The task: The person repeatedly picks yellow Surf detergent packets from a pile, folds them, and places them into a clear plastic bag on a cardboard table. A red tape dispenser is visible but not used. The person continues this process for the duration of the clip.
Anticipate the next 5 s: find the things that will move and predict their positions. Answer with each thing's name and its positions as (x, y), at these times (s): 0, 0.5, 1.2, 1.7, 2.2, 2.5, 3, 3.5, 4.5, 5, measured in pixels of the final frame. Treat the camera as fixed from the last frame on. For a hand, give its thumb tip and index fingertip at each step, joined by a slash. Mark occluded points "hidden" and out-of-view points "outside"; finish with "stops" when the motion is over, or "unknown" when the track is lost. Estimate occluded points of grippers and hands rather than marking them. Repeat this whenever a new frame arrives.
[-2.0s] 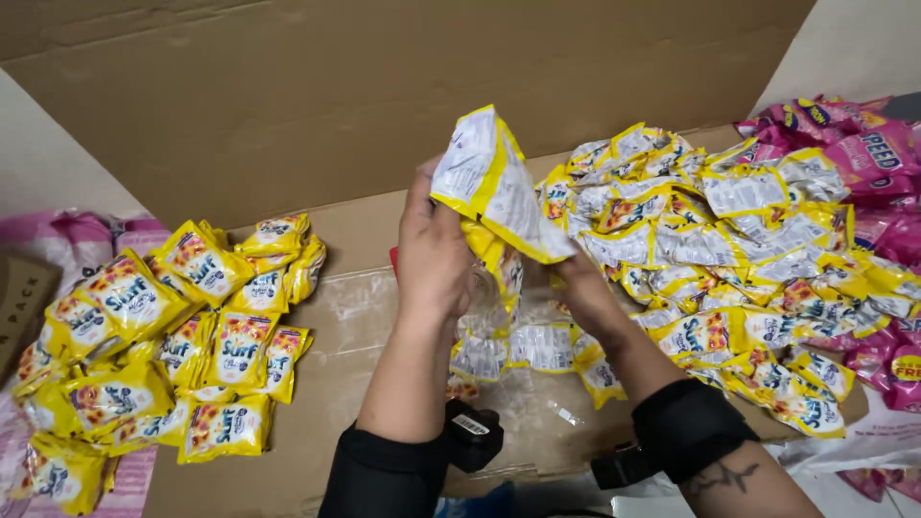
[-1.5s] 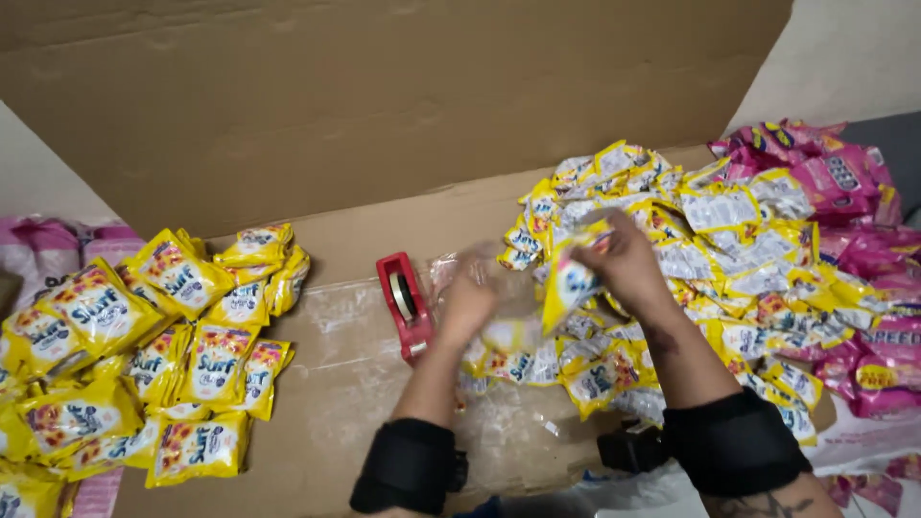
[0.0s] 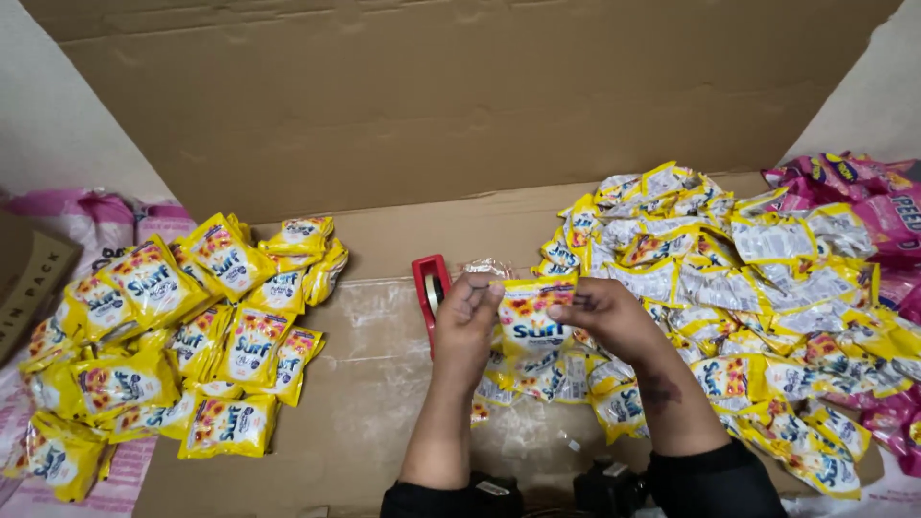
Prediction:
strip of yellow Surf sachets: (537, 319) (574, 274) (563, 297) (536, 302) (520, 297) (522, 295) (518, 305) (532, 280) (549, 260) (537, 305)
left hand: (498, 290)/(497, 287) (545, 314)/(553, 309) (539, 298)/(548, 296) (515, 299)/(511, 281) (503, 288)/(487, 277) (505, 293)/(505, 274) (509, 296)/(511, 284) (511, 264)/(504, 251) (516, 291)/(570, 260) (499, 301)/(507, 271)
right hand: (555, 315)/(547, 301) (600, 267)/(586, 262) (571, 324)/(565, 267) (569, 293)/(558, 269) (565, 291)/(560, 288) (566, 287)/(568, 285) (556, 298)/(555, 291) (535, 308)/(535, 275) (561, 243)/(577, 264) (548, 293)/(533, 288)

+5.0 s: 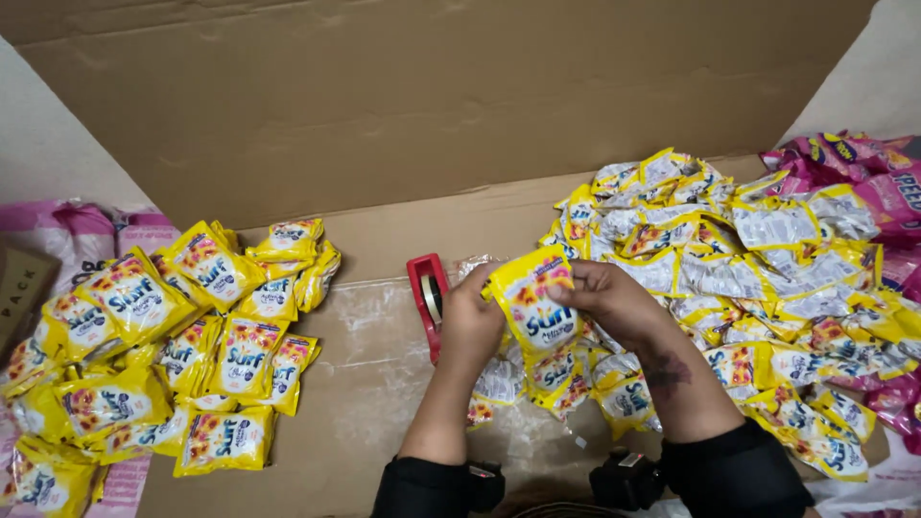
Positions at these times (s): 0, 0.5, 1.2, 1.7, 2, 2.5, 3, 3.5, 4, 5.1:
strip of yellow Surf sachets: (541, 305) (528, 306) (567, 292) (549, 315) (534, 305) (528, 301) (533, 303) (581, 245) (579, 275) (566, 276)
left hand: (501, 303)/(508, 271) (501, 277)/(512, 271) (509, 318)/(504, 285) (526, 325)/(539, 278) (522, 297)/(513, 261) (505, 275)/(516, 270) (513, 267)/(525, 254) (552, 365)/(557, 340) (519, 327)/(532, 310) (535, 325)/(543, 319)
right hand: (552, 293)/(536, 288) (549, 300)/(530, 292) (588, 256)/(562, 266) (571, 264)/(546, 293) (555, 279)/(538, 278) (558, 273)/(568, 259) (532, 308)/(518, 289) (587, 220)/(573, 224) (598, 251)/(572, 263) (593, 240)/(564, 243)

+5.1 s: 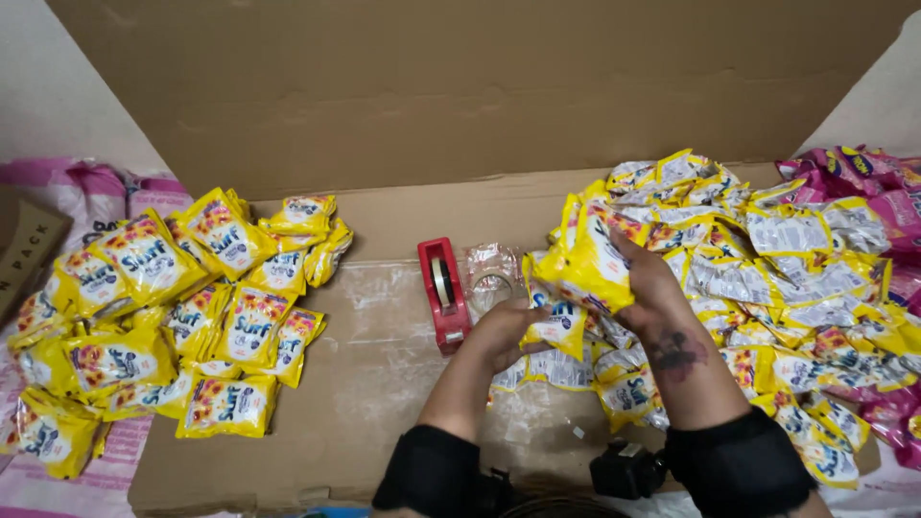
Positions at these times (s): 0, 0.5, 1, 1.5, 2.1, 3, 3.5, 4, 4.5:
strip of yellow Surf sachets: (584, 262) (562, 290) (559, 286) (551, 248) (568, 293) (525, 350) (504, 372) (481, 382) (465, 370)
left hand: (550, 309)/(557, 304) (502, 275)/(543, 279) (514, 279)/(516, 263) (589, 285)/(504, 248) (565, 282)/(549, 265) (511, 338)/(514, 332) (444, 331)/(441, 325) (450, 333)/(446, 334) (453, 371)/(437, 372)
right hand: (615, 226)/(584, 228) (578, 262)/(555, 275) (572, 260)/(553, 274) (591, 250)/(556, 237) (572, 279)/(535, 275) (534, 321)/(516, 330) (518, 350)/(497, 358) (491, 364)/(475, 371) (476, 358)/(463, 362)

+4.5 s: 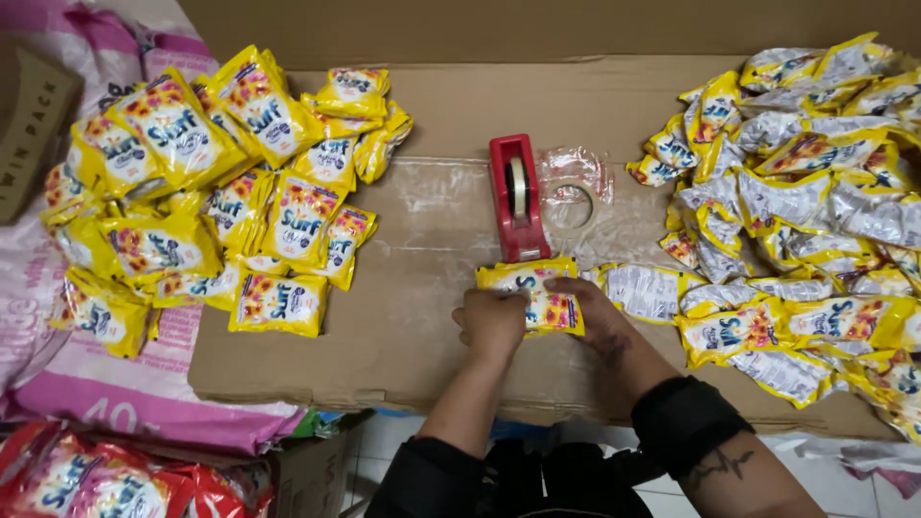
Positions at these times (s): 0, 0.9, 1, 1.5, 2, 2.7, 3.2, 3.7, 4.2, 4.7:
strip of yellow Surf sachets: (535, 296) (533, 304) (534, 303) (530, 317) (536, 305) (551, 301) (545, 300) (541, 297) (539, 313) (539, 315)
left hand: (525, 298)/(503, 296) (504, 292)/(516, 294) (512, 303)/(519, 292) (510, 333)/(508, 287) (491, 311)/(508, 287) (525, 322)/(509, 321) (524, 276)/(539, 282) (530, 330)/(529, 285) (495, 324)/(505, 282) (519, 295)/(537, 299)
right hand: (548, 282)/(529, 283) (555, 289)/(536, 291) (556, 297)/(538, 290) (559, 315)/(550, 286) (574, 294)/(556, 282) (570, 274)/(551, 280) (561, 296)/(554, 270) (565, 329)/(555, 274) (560, 338)/(551, 290) (560, 336)/(549, 301)

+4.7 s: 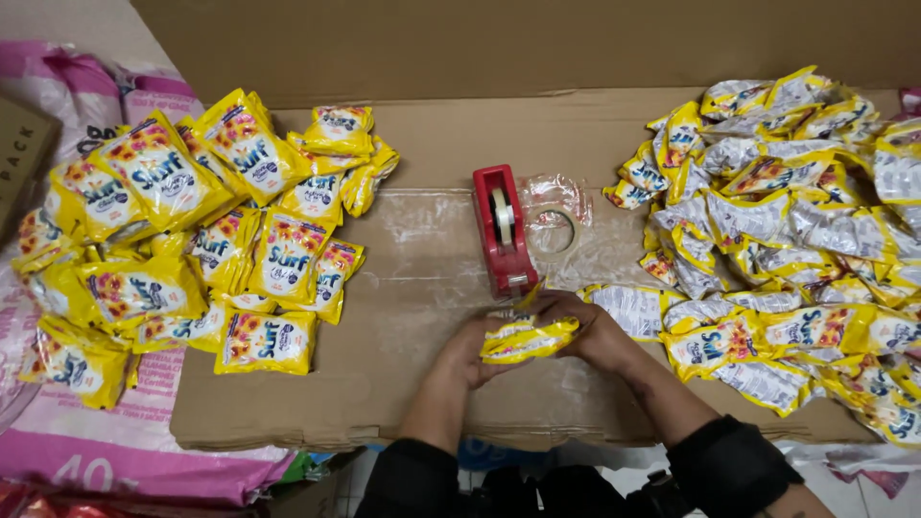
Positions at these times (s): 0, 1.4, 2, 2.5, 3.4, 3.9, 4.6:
strip of yellow Surf sachets: (530, 338) (526, 330) (524, 326) (533, 335) (546, 336) (549, 350) (535, 294)
left hand: (510, 320)/(527, 323) (485, 327)/(493, 300) (505, 326)/(519, 322) (519, 350)/(512, 297) (524, 305)/(518, 298) (527, 316)/(530, 310) (546, 338)/(529, 278)
right hand: (552, 357)/(539, 323) (550, 356)/(536, 313) (554, 335)/(543, 309) (547, 320)/(538, 297) (547, 339)/(544, 302) (551, 356)/(544, 307) (613, 247)/(562, 278)

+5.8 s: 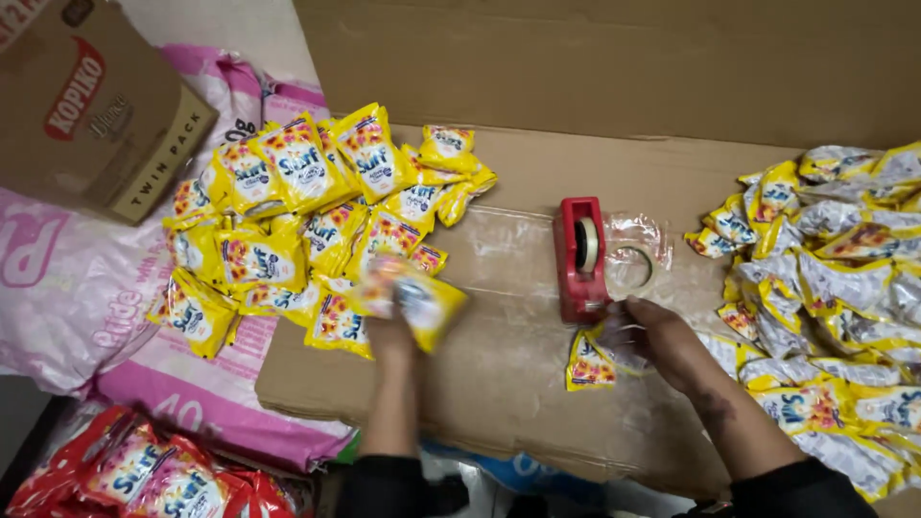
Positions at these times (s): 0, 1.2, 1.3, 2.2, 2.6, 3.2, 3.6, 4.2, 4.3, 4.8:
strip of yellow Surf sachets: (409, 299) (359, 294) stops
strip of yellow Surf sachets: (842, 407) (842, 407) (842, 407) outside (858, 321) (831, 293) (723, 309) (758, 328) (764, 331) (791, 318)
left hand: (397, 281)/(397, 277) (579, 289)/(572, 262) (613, 311)/(614, 294) (870, 328)/(872, 329) (798, 230)/(794, 217) (666, 296)/(669, 292) (716, 266)/(722, 250) (740, 317)/(748, 290) (747, 262)/(756, 245) (766, 235)/(764, 228)
right hand: (631, 299)/(609, 312) (791, 347)/(817, 343) (805, 352)/(820, 349) outside/(887, 379) outside (905, 260)/(852, 242) (746, 330)/(718, 322) (794, 267)/(774, 245) (781, 276)/(766, 252) (848, 253)/(825, 241)

